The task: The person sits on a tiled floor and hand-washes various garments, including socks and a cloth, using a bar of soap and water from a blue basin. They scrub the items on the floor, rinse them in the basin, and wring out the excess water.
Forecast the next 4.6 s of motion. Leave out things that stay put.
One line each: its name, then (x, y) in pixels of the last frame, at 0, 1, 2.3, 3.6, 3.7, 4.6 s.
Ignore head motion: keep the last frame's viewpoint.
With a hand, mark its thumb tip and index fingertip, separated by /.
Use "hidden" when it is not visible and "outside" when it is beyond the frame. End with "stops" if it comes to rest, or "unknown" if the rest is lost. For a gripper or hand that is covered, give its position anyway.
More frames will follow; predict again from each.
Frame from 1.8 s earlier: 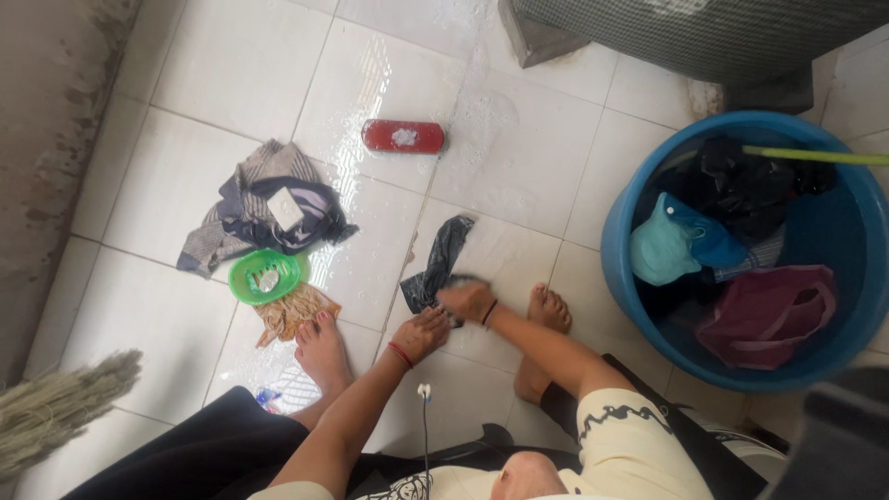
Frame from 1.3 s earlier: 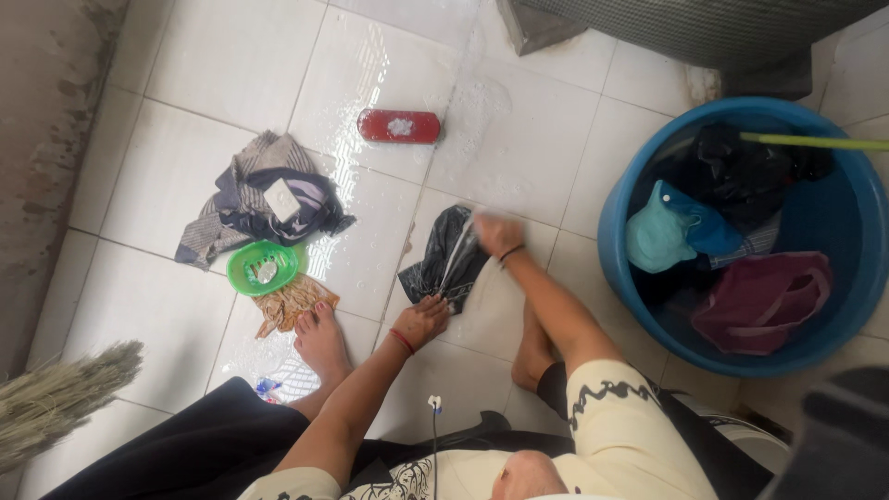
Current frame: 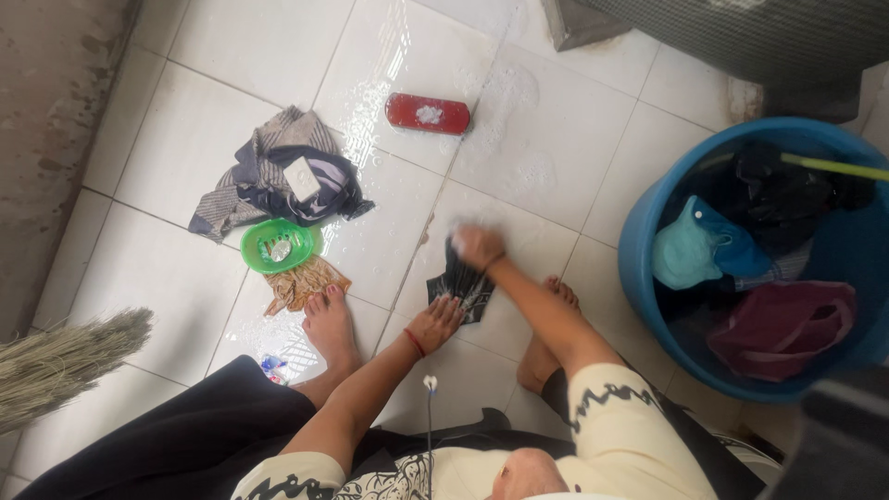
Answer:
small black garment: (463, 281) (471, 260) (470, 250) (470, 257) (467, 275) (465, 281)
left hand: (451, 328)/(459, 311) (454, 316)/(460, 302) (459, 300)/(465, 286) (464, 279)/(461, 276) (454, 256)/(452, 258) (440, 230)/(442, 222)
right hand: (456, 242)/(460, 246) (469, 215)/(471, 214) (472, 201)/(472, 201) (493, 208)/(503, 212) (473, 223)/(486, 220) (503, 234)/(514, 233)

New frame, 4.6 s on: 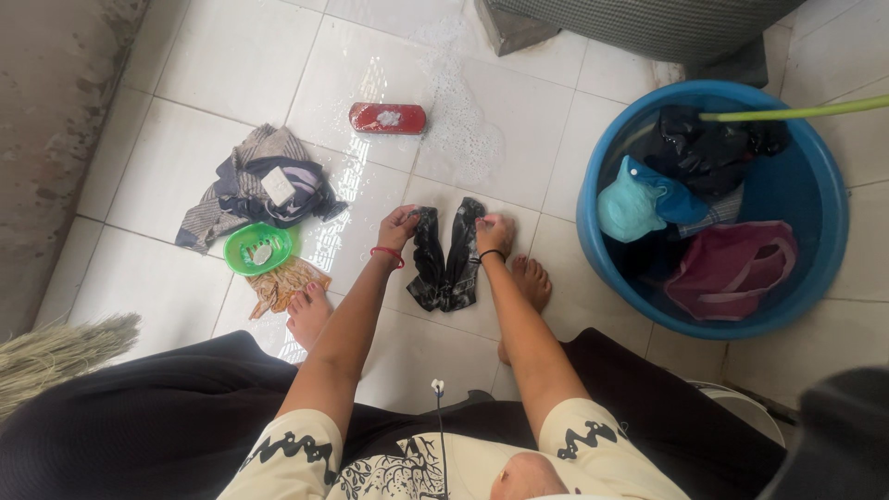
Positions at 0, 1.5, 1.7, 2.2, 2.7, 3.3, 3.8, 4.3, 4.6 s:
small black garment: (446, 264) (415, 193) (423, 191) (431, 206) (430, 231) (433, 235) (445, 239) (448, 208) (459, 211)
left hand: (417, 216)/(418, 209) (401, 192)/(386, 160) (406, 191)/(396, 160) (407, 187)/(414, 173) (410, 175)/(428, 196) (416, 173)/(438, 188) (420, 162)/(444, 173) (403, 179)/(434, 180) (428, 162)/(451, 171)
right hand: (478, 216)/(489, 214) (435, 180)/(437, 177) (442, 171)/(441, 173) (446, 161)/(449, 185) (405, 193)/(411, 198) (404, 195)/(412, 199) (415, 170)/(437, 185) (455, 125)/(459, 162) (478, 131)/(473, 164)

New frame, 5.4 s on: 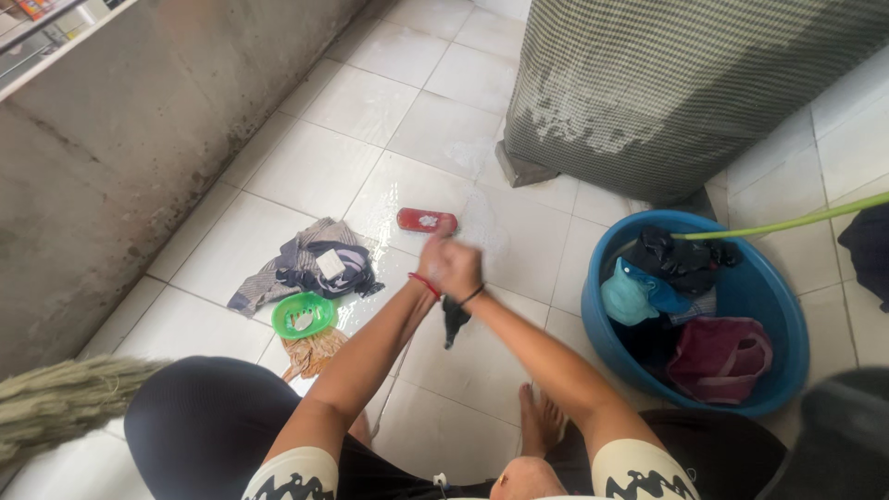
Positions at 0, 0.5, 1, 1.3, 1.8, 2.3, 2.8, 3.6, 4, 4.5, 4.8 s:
small black garment: (453, 308) (455, 276) (463, 272) (439, 290) (453, 289) (454, 276) (452, 284) (447, 296) (463, 277) (453, 292) (469, 295)
right hand: (438, 245)/(451, 256) (439, 232)/(443, 244) (443, 233)/(443, 237) (425, 239)/(436, 255) (441, 229)/(442, 237) (438, 231)/(448, 249) (440, 237)/(446, 248) (455, 225)/(455, 228) (461, 222)/(464, 233) (445, 234)/(453, 247) (451, 234)/(457, 248)

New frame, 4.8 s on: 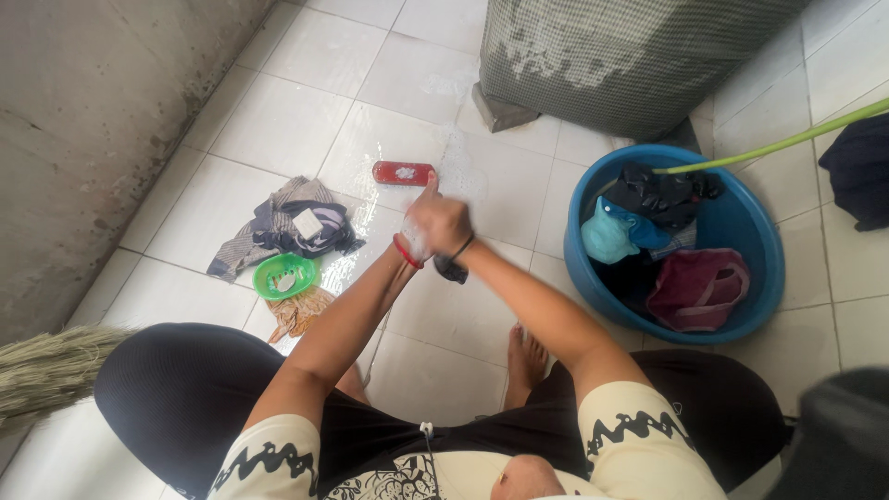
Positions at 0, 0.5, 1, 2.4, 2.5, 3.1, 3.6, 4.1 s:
small black garment: (447, 261) (438, 228) (425, 218) (436, 226) (429, 225) (443, 268) (428, 260) (451, 249)
left hand: (422, 193)/(439, 192) (411, 157)/(426, 187) (400, 152)/(421, 181) (424, 187)/(444, 195) (429, 190)/(449, 198) (427, 195)/(447, 207) (427, 190)/(443, 204) (439, 204)/(456, 211)
right hand: (420, 198)/(428, 213) (450, 153)/(446, 183) (431, 185)/(430, 193) (445, 183)/(449, 185) (424, 203)/(431, 204) (435, 189)/(433, 212) (432, 194)/(431, 214) (454, 188)/(446, 210)

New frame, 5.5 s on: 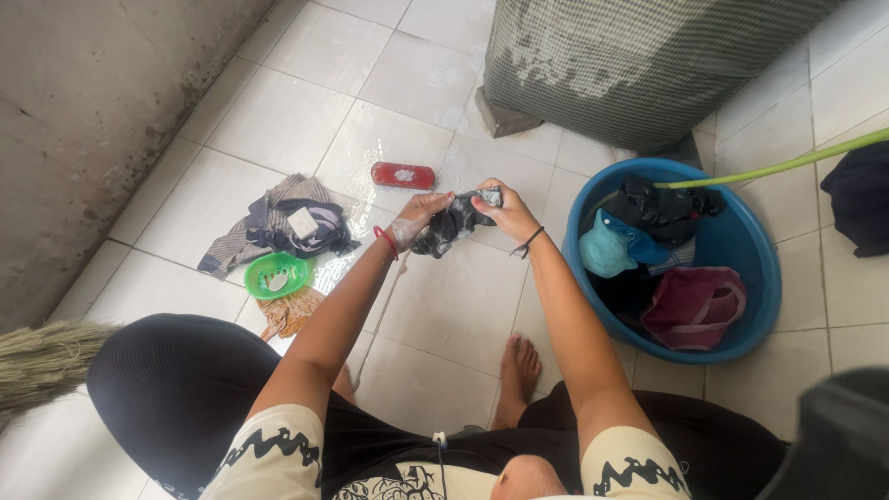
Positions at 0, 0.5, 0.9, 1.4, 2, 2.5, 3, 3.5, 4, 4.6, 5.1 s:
small black garment: (451, 221) (453, 218) (456, 211) (452, 222) (457, 224) (459, 219) (464, 207) (440, 232) (432, 250) (434, 243) (434, 236)
left hand: (450, 199)/(455, 214) (447, 196)/(446, 202) (448, 192)/(446, 190) (444, 186)/(438, 201) (443, 207)/(444, 209) (446, 200)/(449, 207) (446, 229)/(455, 213) (419, 211)/(443, 213) (427, 233)/(438, 242) (435, 232)/(445, 239) (433, 219)/(447, 226)
right hand: (472, 203)/(475, 200) (469, 196)/(468, 191) (464, 199)/(469, 195) (459, 233)/(483, 220) (469, 240)/(464, 225) (460, 218)/(459, 219) (481, 191)/(480, 185) (433, 217)/(448, 218) (428, 248)/(433, 245) (431, 242)/(435, 241) (426, 235)/(432, 236)

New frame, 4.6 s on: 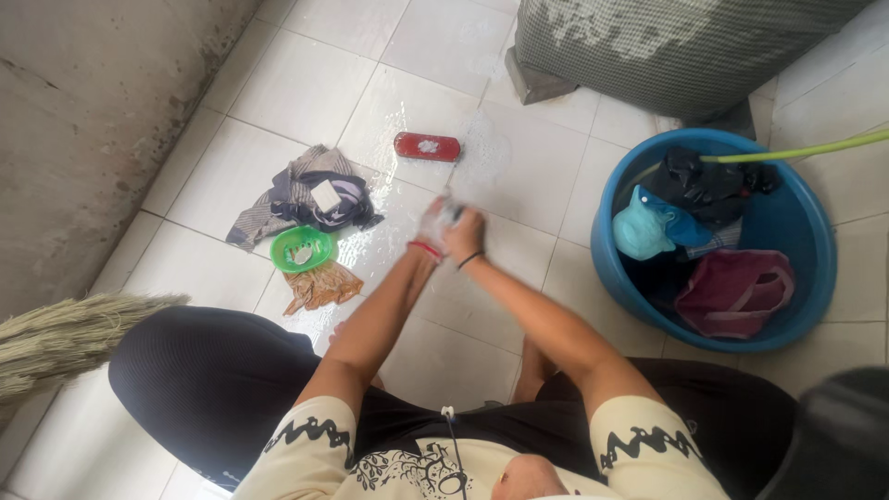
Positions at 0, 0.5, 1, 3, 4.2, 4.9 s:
small black garment: (454, 215) (455, 209) (475, 216) (488, 243) (485, 236) (472, 230)
left hand: (456, 204)/(467, 211) (454, 192)/(469, 199) (458, 198)/(470, 207) (448, 261)/(440, 249) (488, 212)/(478, 204) (458, 189)/(449, 186)
right hand: (451, 215)/(456, 214) (447, 209)/(453, 210) (468, 197)/(470, 198) (616, 178)/(616, 179) (566, 181)/(553, 177) (489, 244)/(499, 226)

